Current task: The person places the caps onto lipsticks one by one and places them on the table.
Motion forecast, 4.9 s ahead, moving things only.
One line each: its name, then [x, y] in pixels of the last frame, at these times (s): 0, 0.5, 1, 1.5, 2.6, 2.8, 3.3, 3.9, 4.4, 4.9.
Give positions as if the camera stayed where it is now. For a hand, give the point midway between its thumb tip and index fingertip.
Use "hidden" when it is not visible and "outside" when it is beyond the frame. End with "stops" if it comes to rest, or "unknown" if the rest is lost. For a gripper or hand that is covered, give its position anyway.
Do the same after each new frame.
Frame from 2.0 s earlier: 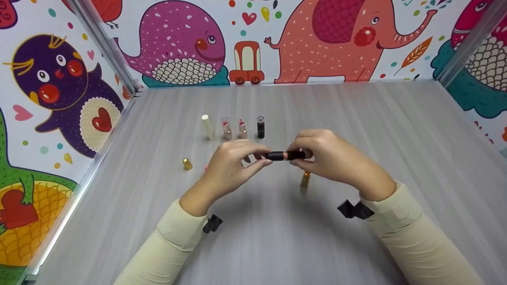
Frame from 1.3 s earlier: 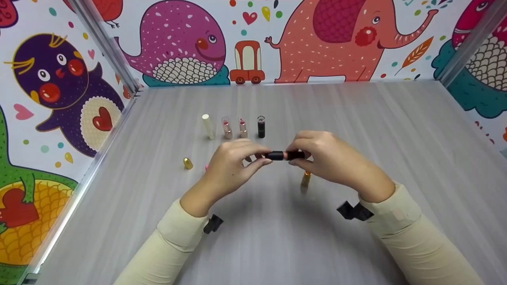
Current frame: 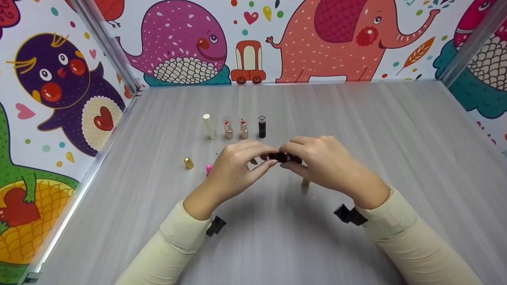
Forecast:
black lipstick with copper band: [284, 158] [279, 136] [288, 119] [288, 120] [281, 125] stops
left hand: [277, 161] [269, 139] [283, 119] [287, 119] [281, 122] [281, 121] [260, 119] [212, 168] [210, 174] [209, 174]
right hand: [281, 163] [306, 141] [336, 110] [333, 116] [332, 116] [332, 116] [332, 115] [332, 117] [334, 116] [330, 133]

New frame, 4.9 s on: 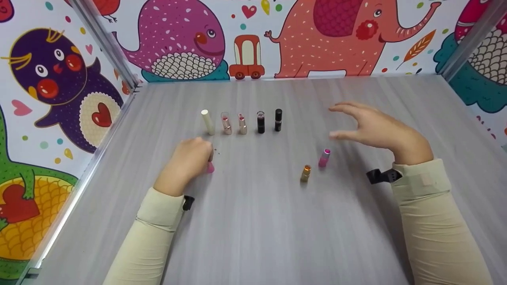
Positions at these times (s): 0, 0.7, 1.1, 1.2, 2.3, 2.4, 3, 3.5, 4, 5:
pink lipstick cap: [210, 167] [210, 167] [210, 167] [210, 167] [210, 167] [210, 167] [218, 148] [242, 141] [260, 144] [274, 152]
pink lipstick base: [324, 158] [324, 158] [324, 158] [324, 158] [328, 139] [327, 138] [321, 137] [312, 141] [303, 144] [296, 153]
left hand: [207, 169] [206, 169] [206, 169] [206, 169] [205, 169] [206, 169] [220, 153] [239, 145] [254, 149] [267, 157]
right hand: [328, 128] [324, 164] [322, 168] [322, 169] [329, 151] [329, 150] [322, 148] [315, 151] [306, 154] [298, 162]

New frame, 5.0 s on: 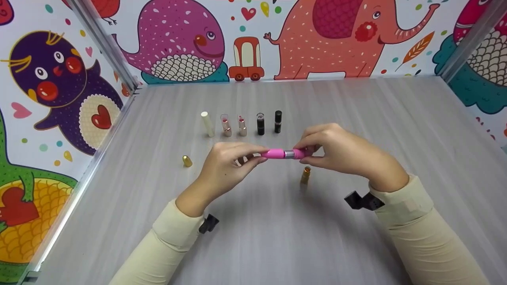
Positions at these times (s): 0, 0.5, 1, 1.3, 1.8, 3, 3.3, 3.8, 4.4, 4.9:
pink lipstick cap: [274, 154] [275, 155] [276, 157] [276, 157] [276, 158] [277, 160] [277, 159] [271, 148] [276, 146] [294, 121]
pink lipstick base: [295, 154] [295, 155] [293, 157] [293, 157] [292, 157] [294, 159] [293, 157] [290, 147] [291, 145] [304, 125]
left hand: [267, 159] [269, 162] [271, 163] [271, 163] [271, 163] [274, 165] [273, 164] [265, 154] [271, 150] [291, 123]
right hand: [298, 164] [297, 165] [293, 166] [291, 166] [290, 165] [290, 166] [290, 165] [306, 140] [328, 117] unknown

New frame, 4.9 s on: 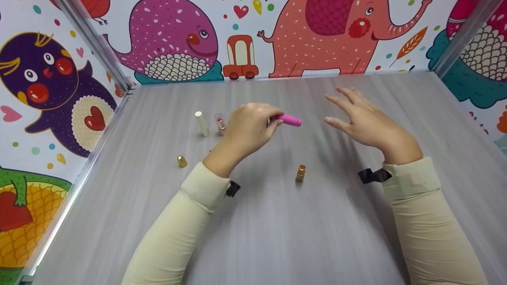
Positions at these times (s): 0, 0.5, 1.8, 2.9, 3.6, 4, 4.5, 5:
pink lipstick base: [298, 123] [295, 122] [288, 128] stops
left hand: [284, 122] [295, 120] [293, 115] [198, 147] [186, 165] stops

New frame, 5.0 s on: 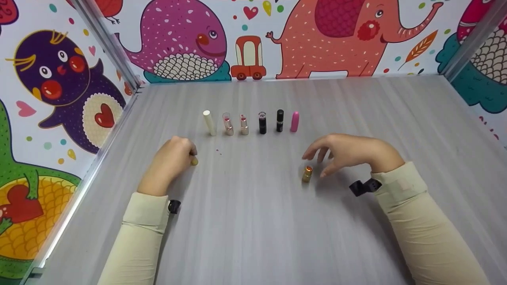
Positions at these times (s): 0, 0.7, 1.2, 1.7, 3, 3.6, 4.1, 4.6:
gold lipstick cap: [194, 160] [194, 160] [194, 160] [194, 161] [258, 155] [266, 158] [269, 160] [273, 162]
gold lipstick base: [307, 174] [306, 172] [307, 158] [309, 152] [295, 149] [291, 158] stops
left hand: [195, 162] [195, 163] [195, 162] [194, 162] [254, 160] [263, 164] [266, 166] [270, 169]
right hand: [313, 172] [304, 183] [305, 168] [309, 162] [298, 161] [293, 167] [291, 170] [288, 173]

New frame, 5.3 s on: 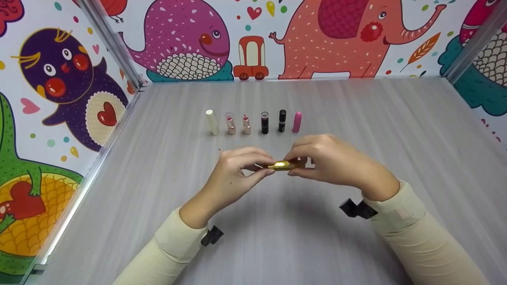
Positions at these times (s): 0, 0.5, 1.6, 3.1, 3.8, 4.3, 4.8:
gold lipstick cap: [280, 165] [280, 167] [278, 168] [334, 104] [318, 115] stops
gold lipstick base: [295, 164] [296, 165] [293, 168] [335, 116] [315, 125] stops
left hand: [276, 174] [276, 175] [277, 174] [228, 133] [227, 135] [224, 141] [218, 143]
right hand: [288, 174] [288, 175] [278, 177] [329, 113] [314, 123] [313, 124] [310, 126]

